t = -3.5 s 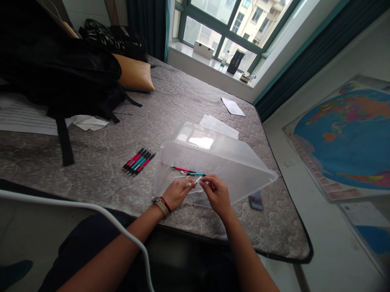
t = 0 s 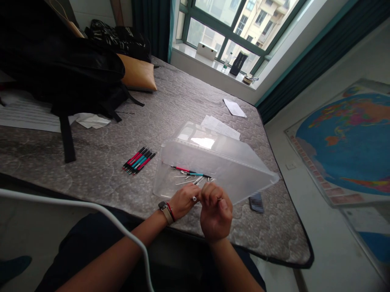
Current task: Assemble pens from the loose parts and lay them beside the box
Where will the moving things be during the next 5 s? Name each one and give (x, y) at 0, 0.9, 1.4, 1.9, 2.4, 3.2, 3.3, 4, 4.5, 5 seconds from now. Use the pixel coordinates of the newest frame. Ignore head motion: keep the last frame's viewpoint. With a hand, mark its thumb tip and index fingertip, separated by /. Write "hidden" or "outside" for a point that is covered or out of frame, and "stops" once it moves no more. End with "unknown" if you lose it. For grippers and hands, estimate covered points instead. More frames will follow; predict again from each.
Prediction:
white pen barrel: (194, 198) (195, 198) (182, 180) (176, 174) (176, 172) (176, 171) (177, 173) stops
thin pen refill: hidden hidden (184, 175) (179, 166) (185, 161) (179, 162) (181, 165) (187, 168) (186, 166) (185, 165)
left hand: (203, 197)/(199, 204) (200, 199)/(198, 205) (189, 175)/(192, 179) (183, 171)/(186, 174) (182, 169)/(183, 167) (182, 169)/(183, 168) (186, 171)/(185, 171) (191, 177)/(192, 173) (190, 176)/(189, 172) (189, 176)/(188, 172)
right hand: (223, 200)/(215, 210) (208, 192)/(204, 205) (220, 175)/(214, 176) (201, 181)/(199, 179) (196, 182)/(192, 178) (193, 174)/(191, 174) (196, 172)/(194, 171) (206, 172)/(205, 175) (196, 184)/(193, 181) (206, 177)/(205, 174)

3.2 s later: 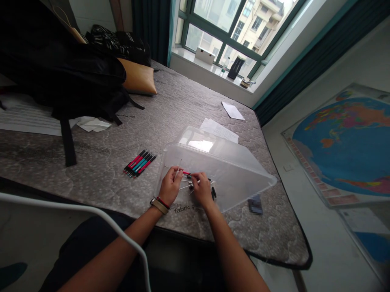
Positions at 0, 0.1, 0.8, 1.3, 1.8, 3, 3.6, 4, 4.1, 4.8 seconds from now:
white pen barrel: (177, 174) (178, 176) (181, 180) (180, 179) (180, 177) (180, 193) (179, 214) (176, 212) (177, 212) (177, 215)
thin pen refill: (180, 165) (182, 168) (188, 171) (186, 170) (185, 168) (190, 189) (191, 216) (192, 214) (190, 213) (188, 212)
black pen grip section: (213, 195) hidden hidden hidden hidden (216, 198) (212, 204) (206, 202) (204, 204) (200, 205)
left hand: (183, 172)/(184, 171) (187, 174)/(186, 174) (192, 180)/(192, 175) (191, 179)/(190, 175) (190, 179)/(189, 175) (189, 196)/(188, 192) (189, 219)/(188, 212) (187, 216)/(185, 211) (188, 216)/(186, 210) (190, 219)/(187, 213)
right hand: (194, 177)/(191, 177) (196, 175)/(195, 174) (207, 175)/(206, 177) (196, 186)/(194, 184) (206, 180)/(205, 177) (215, 202)/(215, 194) (213, 204)/(211, 202) (206, 200)/(203, 198) (203, 202)/(199, 198) (202, 204)/(199, 197)

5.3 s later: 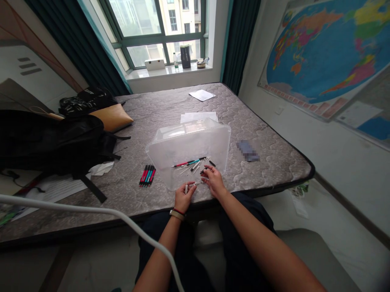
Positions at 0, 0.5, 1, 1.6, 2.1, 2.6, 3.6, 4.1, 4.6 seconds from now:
black pen grip section: (204, 174) (202, 180) (198, 179) (194, 174) stops
right hand: (204, 170)/(205, 168) (200, 173)/(199, 170) (195, 171)/(193, 170) (201, 159)/(200, 161) (202, 159)/(201, 161) (202, 159)/(201, 162) (197, 169)/(198, 172) (195, 172)/(196, 175) (193, 176)/(193, 175)

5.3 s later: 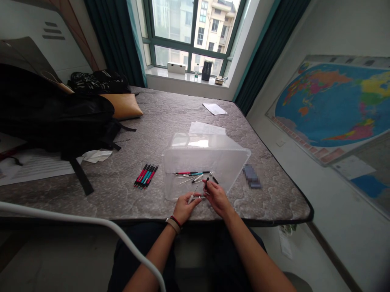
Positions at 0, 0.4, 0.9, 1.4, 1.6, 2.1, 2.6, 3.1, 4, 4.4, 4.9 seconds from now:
black pen grip section: (206, 183) (204, 184) (198, 188) (194, 193) (194, 194) (194, 194) (193, 198) (194, 196) (191, 193) stops
right hand: (208, 182)/(203, 181) (207, 183)/(203, 179) (200, 188)/(197, 186) (197, 191)/(193, 189) (196, 193)/(193, 192) (197, 192)/(195, 182) (196, 192)/(194, 186) (195, 191)/(194, 185) (194, 187)/(191, 184) (193, 190)/(195, 189) (197, 191)/(192, 188)

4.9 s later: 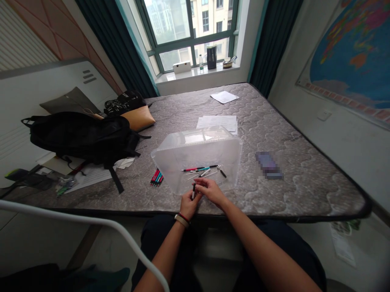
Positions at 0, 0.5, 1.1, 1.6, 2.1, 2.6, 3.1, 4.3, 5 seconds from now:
black pen grip section: (194, 188) (191, 186) (193, 186) (199, 187) (200, 188) (201, 189) (200, 189) (203, 192) (204, 192)
left hand: (202, 193)/(201, 196) (200, 192)/(200, 189) (199, 191)/(200, 186) (200, 192)/(204, 191) (201, 192)/(205, 192) (201, 193)/(205, 193) (202, 193)/(205, 196) (203, 194)/(205, 201) (203, 195)/(206, 200)
right hand: (196, 186)/(193, 183) (198, 182)/(198, 182) (200, 184)/(201, 184) (201, 183)/(200, 182) (204, 185)/(202, 184) (204, 185)/(203, 186) (204, 186)/(201, 184) (203, 186)/(208, 193) (204, 186)/(210, 193)

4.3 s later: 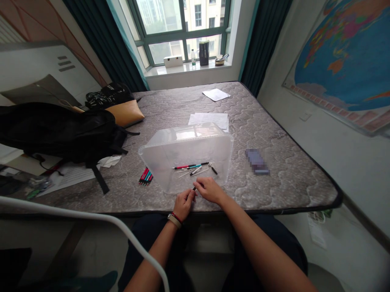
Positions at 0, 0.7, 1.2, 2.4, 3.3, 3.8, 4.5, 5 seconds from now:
white pen barrel: (191, 194) (190, 194) (187, 194) (195, 179) (199, 191) (186, 191) stops
black pen grip section: (194, 189) (195, 189) (191, 189) (189, 184) (202, 200) (196, 194) (189, 185) (190, 186)
left hand: (194, 191)/(196, 198) (194, 192)/(197, 197) (193, 192)/(193, 189) (184, 187)/(192, 189) (200, 200)/(193, 185) (186, 191)/(189, 190) (191, 188)/(193, 193) (192, 188)/(194, 192)
right hand: (194, 184)/(199, 190) (195, 184)/(201, 190) (193, 183)/(202, 191) (204, 170)/(204, 173) (193, 175)/(192, 179) (206, 169)/(206, 163) (206, 166)/(206, 167) (200, 171)/(200, 171)

